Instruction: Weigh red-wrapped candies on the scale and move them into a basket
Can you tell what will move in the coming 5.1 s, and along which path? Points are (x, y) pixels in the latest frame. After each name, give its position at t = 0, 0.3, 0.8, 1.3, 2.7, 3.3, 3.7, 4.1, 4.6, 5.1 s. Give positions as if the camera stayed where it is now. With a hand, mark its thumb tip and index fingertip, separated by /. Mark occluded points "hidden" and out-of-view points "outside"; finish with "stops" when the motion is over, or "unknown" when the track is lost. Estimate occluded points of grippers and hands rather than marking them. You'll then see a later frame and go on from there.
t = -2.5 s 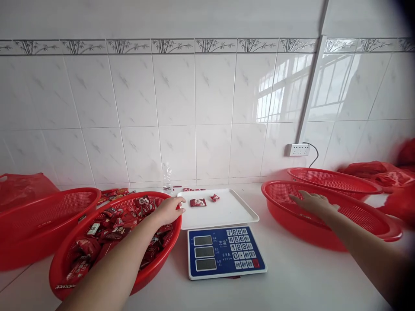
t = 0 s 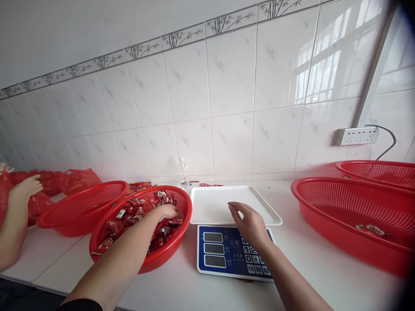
bunch of red candy packets: hidden (175, 200) (212, 200) (221, 209) (221, 209) (221, 209) (221, 209) (221, 209) (221, 209) (229, 210)
left hand: (181, 219)/(180, 219) (176, 197)/(174, 198) (204, 176)/(201, 181) (176, 231)/(180, 228) (221, 203)/(219, 189) (214, 194)/(213, 189) unknown
right hand: (231, 207)/(227, 205) (232, 207)/(227, 205) (232, 206)/(228, 204) (233, 205)/(228, 204) (234, 204)/(229, 200) (235, 206)/(231, 204) (234, 205)/(232, 202) (235, 204)/(232, 202) (241, 200)/(238, 198) (241, 199)/(238, 197)

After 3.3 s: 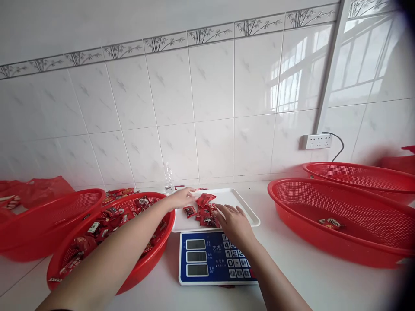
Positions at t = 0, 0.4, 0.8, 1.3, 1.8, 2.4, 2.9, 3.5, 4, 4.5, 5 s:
bunch of red candy packets: (204, 216) (204, 216) (204, 216) (204, 216) (210, 216) (203, 217) (203, 217) (206, 218) (220, 211) (210, 211) (213, 213)
few red candy packets: (206, 200) (206, 200) (206, 200) (206, 200) (206, 200) (208, 200) (198, 186) hidden hidden hidden hidden
right hand: (217, 211)/(214, 209) (216, 210)/(215, 207) (216, 209)/(215, 207) (222, 205)/(220, 202) (222, 204)/(220, 202) (223, 203)/(220, 202) stops

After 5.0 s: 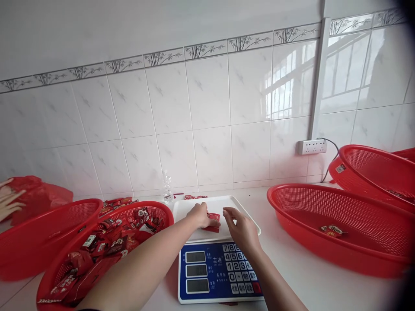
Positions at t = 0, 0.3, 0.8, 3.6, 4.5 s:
bunch of red candy packets: (213, 222) (213, 221) (159, 190) hidden hidden
left hand: (219, 227)/(208, 211) (220, 226)/(213, 211) (159, 194)/(157, 187) (153, 261)/(151, 258) (151, 260)/(151, 261)
right hand: (225, 211)/(222, 211) (225, 212)/(221, 211) (223, 213)/(222, 212) (236, 207)/(222, 199) (234, 209)/(220, 203)

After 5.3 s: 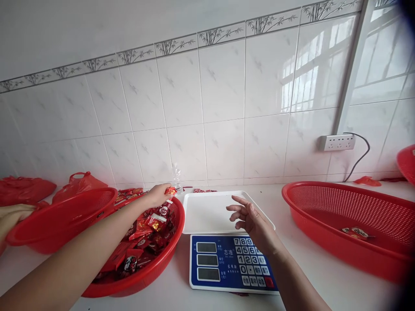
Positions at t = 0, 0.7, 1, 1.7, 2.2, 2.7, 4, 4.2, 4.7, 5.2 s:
handful of red-wrapped candies: (171, 192) (212, 213) (220, 209) (217, 215) stops
red and yellow candy packets: hidden hidden hidden (160, 224) (165, 203) (202, 206) (211, 208) stops
left hand: (171, 195)/(171, 195) (220, 209)/(215, 196) (224, 230)/(219, 208) (166, 220)/(167, 214) (166, 198)/(167, 192) (212, 207)/(205, 199) (207, 199)/(205, 198) (220, 218)/(218, 221) (181, 189)/(178, 194) (173, 235)/(175, 236)
right hand: (248, 203)/(233, 197) (248, 202)/(235, 196) (249, 202)/(235, 196) (235, 207)/(229, 205) (233, 208)/(228, 207) (235, 207)/(229, 207) (250, 190)/(251, 199) (214, 203)/(226, 217) (272, 193)/(284, 216) (226, 231)/(230, 247)

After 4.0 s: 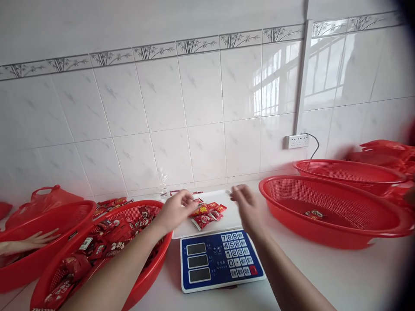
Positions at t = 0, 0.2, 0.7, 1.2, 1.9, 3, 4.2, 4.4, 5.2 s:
small red and white candy: hidden hidden hidden hidden hidden hidden hidden (158, 209) (187, 204)
left hand: (195, 202)/(193, 201) (208, 219)/(206, 222) (168, 195)/(166, 200) (162, 243)/(165, 244) (157, 248)/(167, 243) (160, 247)/(163, 244) unknown
right hand: (232, 189)/(234, 197) (201, 205)/(213, 216) (250, 189)/(261, 209) (214, 230)/(218, 245) (213, 231)/(218, 245) (215, 229)/(220, 243) (219, 225)/(225, 240) (228, 214)/(232, 230) (234, 207)/(235, 222)

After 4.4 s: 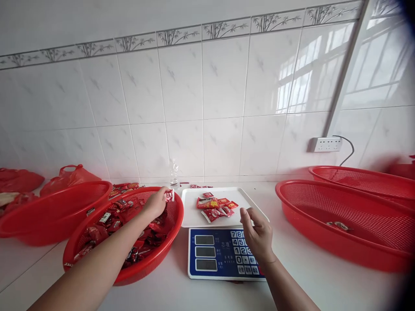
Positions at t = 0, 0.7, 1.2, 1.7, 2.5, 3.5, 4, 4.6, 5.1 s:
handful of red-wrapped candies: (218, 212) (218, 212) (218, 212) (218, 212) (218, 212) (218, 212) (218, 212) (211, 198) (241, 178)
small red and white candy: (169, 196) (199, 195) hidden hidden hidden hidden hidden hidden hidden
left hand: (164, 196)/(169, 192) (200, 194)/(199, 188) unknown
right hand: (242, 210)/(245, 227) (250, 204)/(249, 219) (251, 204)/(250, 219) (253, 203)/(253, 218) (234, 212)/(228, 206) (232, 204)/(230, 202) (186, 214)/(187, 198) (211, 208)/(209, 193) (241, 176)/(243, 170)

